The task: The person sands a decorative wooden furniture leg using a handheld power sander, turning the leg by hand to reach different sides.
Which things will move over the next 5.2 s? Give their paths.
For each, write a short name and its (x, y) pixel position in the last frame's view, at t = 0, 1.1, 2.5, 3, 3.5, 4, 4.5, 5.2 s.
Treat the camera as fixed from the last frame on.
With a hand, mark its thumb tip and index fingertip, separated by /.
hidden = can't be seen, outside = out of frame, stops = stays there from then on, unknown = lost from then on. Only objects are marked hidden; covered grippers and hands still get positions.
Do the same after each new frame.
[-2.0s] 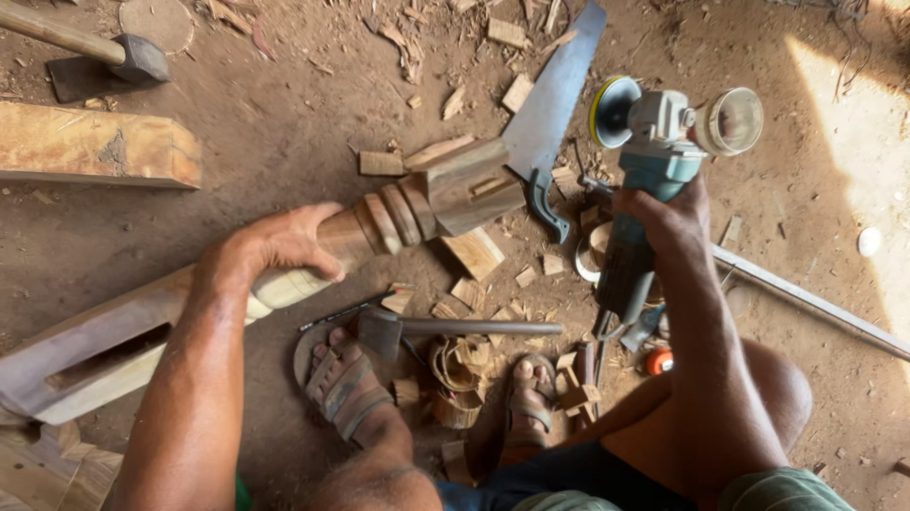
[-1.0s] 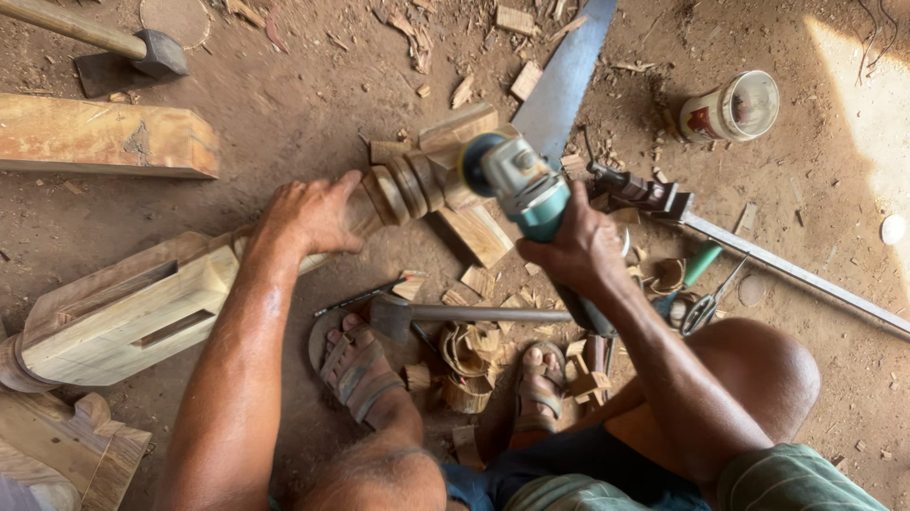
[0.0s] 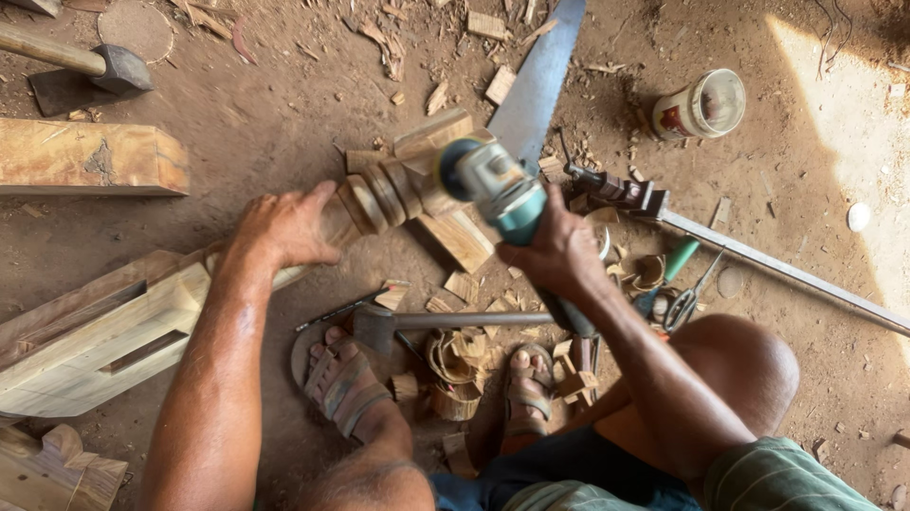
teal handheld power sander: (523, 224) (617, 187) (517, 198) (610, 172) (533, 203) (547, 229) (549, 261) (539, 260)
pale turned wooden leg: (249, 267) (277, 273) (280, 279) (285, 253) (227, 269) (241, 252) (287, 185) (292, 158)
left hand: (340, 263)/(327, 183) (343, 269)/(313, 183) (353, 275)/(326, 198) (347, 247)/(312, 190) (180, 413)/(50, 430) (144, 451)/(31, 416) (178, 397)/(163, 366) (241, 343)/(133, 305)
right hand: (510, 252)/(540, 204) (583, 211)/(625, 160) (506, 224)/(527, 171) (587, 175)/(601, 154) (513, 214)/(522, 181) (532, 247)/(541, 196) (529, 274)/(545, 222) (517, 276)/(531, 232)

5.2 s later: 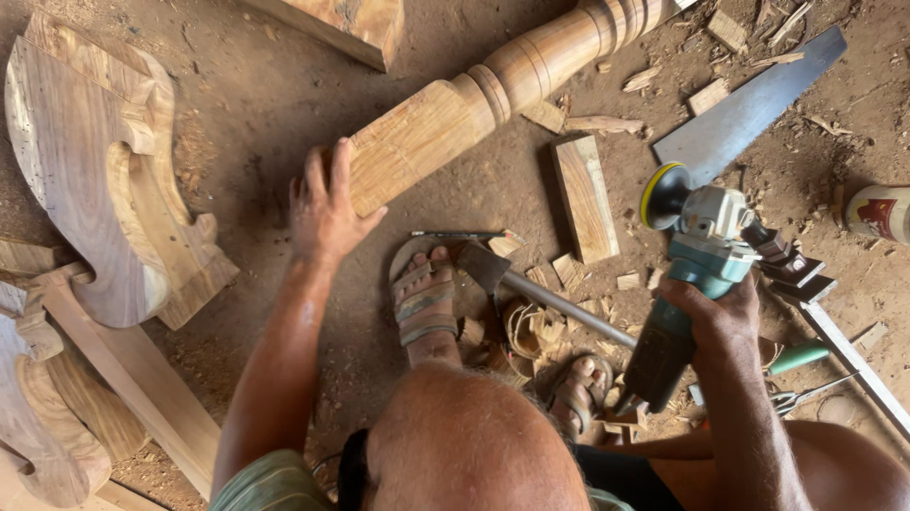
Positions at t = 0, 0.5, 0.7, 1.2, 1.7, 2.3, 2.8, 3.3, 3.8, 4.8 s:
teal handheld power sander: (697, 284) (699, 290) (695, 289) (662, 292) (659, 290) (659, 298) (664, 304) (649, 309) (650, 308) (629, 313)
pale turned wooden leg: (512, 80) (474, 63) (474, 64) (559, 76) (564, 71) (557, 71) (569, 53) (560, 70) (565, 60) (551, 60)
left hand: (383, 215)/(336, 137) (334, 164)/(339, 160) (337, 153)/(345, 152) (449, 194)/(418, 124) (437, 128)/(426, 114) (411, 142)/(409, 119) (410, 109)/(409, 106) (505, 46)/(494, 59) (452, 86)/(444, 81) (511, 135)/(508, 38)
right hand: (666, 285)/(701, 254) (666, 301)/(702, 266) (662, 304)/(697, 264) (632, 301)/(668, 261) (629, 299)/(665, 259) (629, 309)/(664, 272) (638, 312)/(671, 278) (619, 322)/(655, 287) (622, 319)/(658, 286) (601, 323)/(653, 293)

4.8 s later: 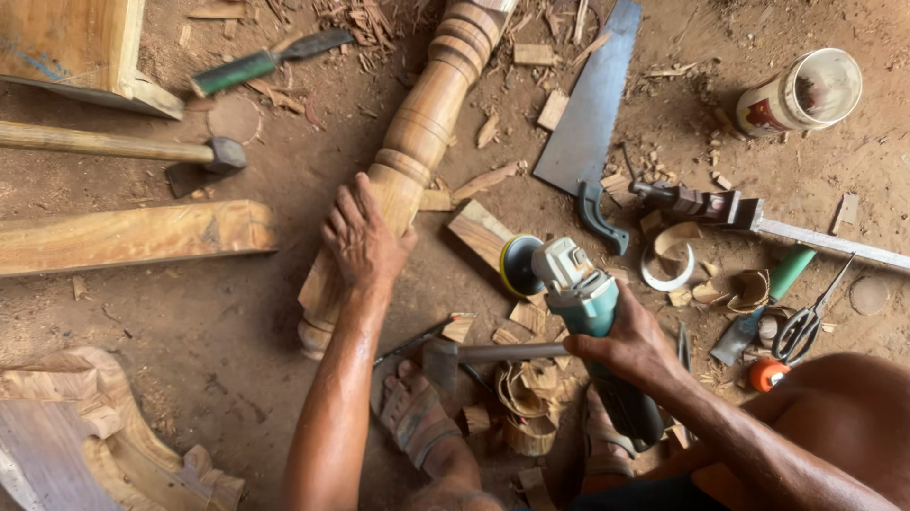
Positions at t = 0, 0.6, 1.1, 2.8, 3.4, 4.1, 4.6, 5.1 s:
teal handheld power sander: (590, 319) (689, 271) (675, 279) hidden (891, 339) (858, 330) (903, 374) (903, 374)
pale turned wooden leg: (404, 159) (404, 150) (404, 150) (404, 150) (404, 150) (404, 150) (517, 147) (313, 220)
left hand: (411, 229)/(356, 170) (541, 318)/(548, 249) (584, 369)/(584, 331) (459, 349)/(462, 320) (415, 318)/(414, 302) (369, 297)/(357, 283) (466, 263)/(412, 199) (494, 287)/(468, 206)
right hand: (567, 344)/(603, 288) (640, 251)/(658, 221) (611, 243)/(632, 214) unknown

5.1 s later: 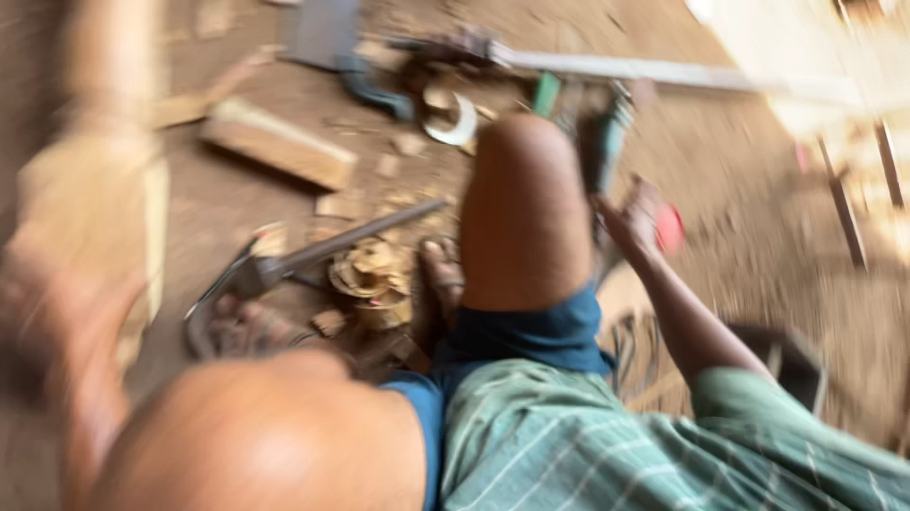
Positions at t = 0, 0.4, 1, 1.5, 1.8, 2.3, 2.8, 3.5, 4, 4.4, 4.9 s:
pale turned wooden leg: (107, 128) (185, 260) (261, 284) (247, 276) (238, 292) (208, 348) (176, 373) (144, 305) stops
small rectangular wooden block: (280, 143) (280, 143) (280, 143) (280, 143) (280, 143) (280, 143) (280, 143) (280, 143) (280, 143) (280, 143) (240, 6)
left hand: (352, 179)/(295, 90) (343, 204)/(286, 120) (300, 316)/(217, 279) (283, 278)/(207, 257) (269, 277)/(191, 250) (242, 330)/(152, 340) (205, 366)/(117, 382) (149, 37)/(92, 3) (157, 39)/(127, 27) (152, 45)/(121, 36) (283, 60)/(231, 46)
right hand: (595, 196)/(631, 170) (601, 252)/(628, 231) (534, 194)/(541, 176) (546, 190)/(555, 174) (568, 205)/(576, 192) (621, 197)/(628, 187) (644, 27)/(652, 6) outside outside outside (373, 117)/(377, 63)

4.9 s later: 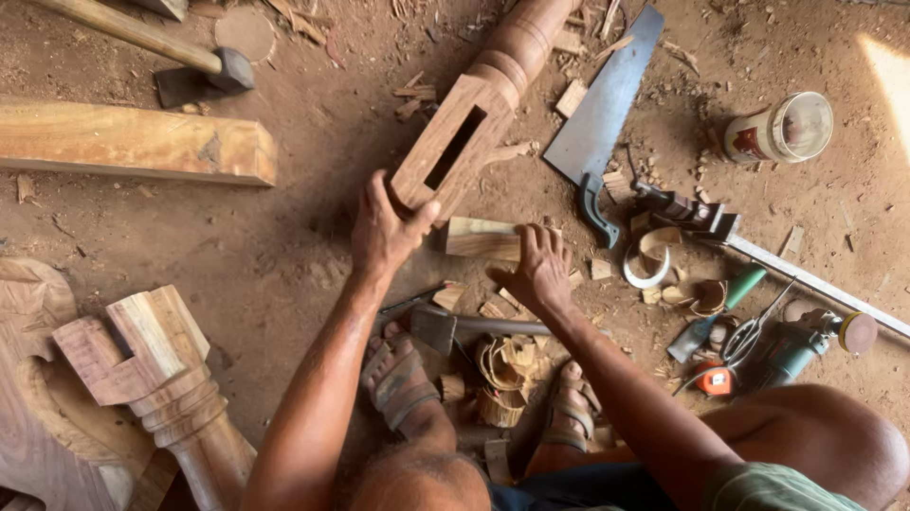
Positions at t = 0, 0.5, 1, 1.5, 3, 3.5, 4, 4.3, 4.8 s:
teal handheld power sander: (796, 352) (796, 352) (796, 352) (796, 315) (592, 273) (640, 176) (598, 150) (590, 145) (513, 195)
reddish turned wooden leg: (491, 82) (492, 98) (407, 119) (387, 100) (508, 84) (508, 84) (508, 84) (508, 84) (507, 69)
small rectangular wooden block: (495, 240) (489, 227) (442, 218) stops
left hand: (436, 204)/(385, 168) (421, 236)/(381, 175) (314, 248)/(317, 247) (310, 281)/(309, 272) (598, 360)/(622, 292) (589, 266)/(581, 250) (548, 257)/(564, 268) (552, 261)/(571, 287) (366, 227)/(314, 163)
right hand: (489, 267)/(514, 223) (512, 256)/(526, 221) (642, 256)/(644, 250) (768, 332)/(797, 352) (694, 345)/(612, 235) (620, 213)/(634, 135) (575, 164)/(590, 120) (565, 161)/(584, 117) (488, 234)/(516, 163)

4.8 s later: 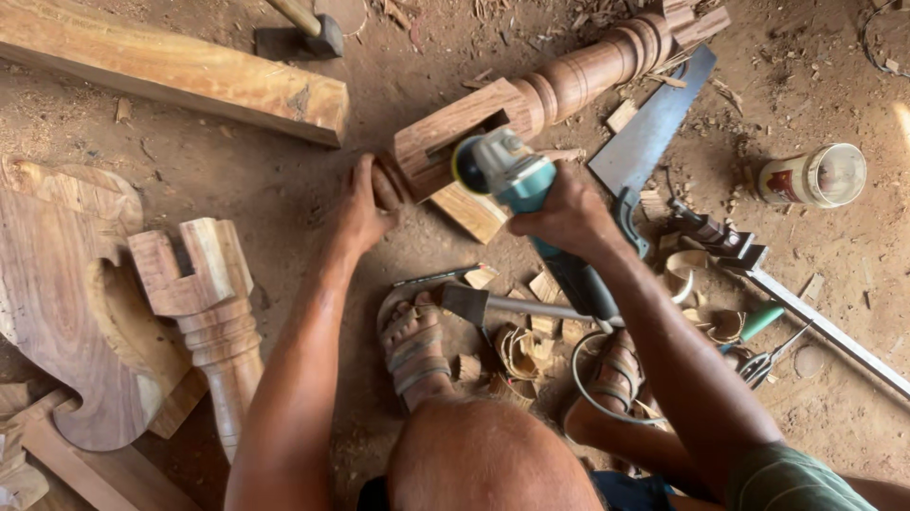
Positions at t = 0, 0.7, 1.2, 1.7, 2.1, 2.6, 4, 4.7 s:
teal handheld power sander: (537, 202) (531, 199) (573, 182) (559, 186) (540, 189) (546, 150) (513, 151) (466, 171)
reddish turned wooden leg: (543, 99) (539, 97) (539, 94) (543, 95) (544, 98) (557, 86) (542, 90) (531, 98)
left hand: (400, 212)/(368, 147) (379, 212)/(357, 170) (378, 211)/(358, 178) (376, 207)/(357, 178) (379, 211)/(359, 176) (378, 208)/(359, 178) (376, 206)/(355, 176) (377, 193)/(360, 177)
right hand: (513, 229)/(544, 175) (521, 223)/(547, 179) (552, 203)/(581, 159) (542, 216)/(564, 168) (527, 215)/(550, 168) (531, 173)/(562, 129) (506, 169)/(526, 129) (466, 185)/(499, 116)

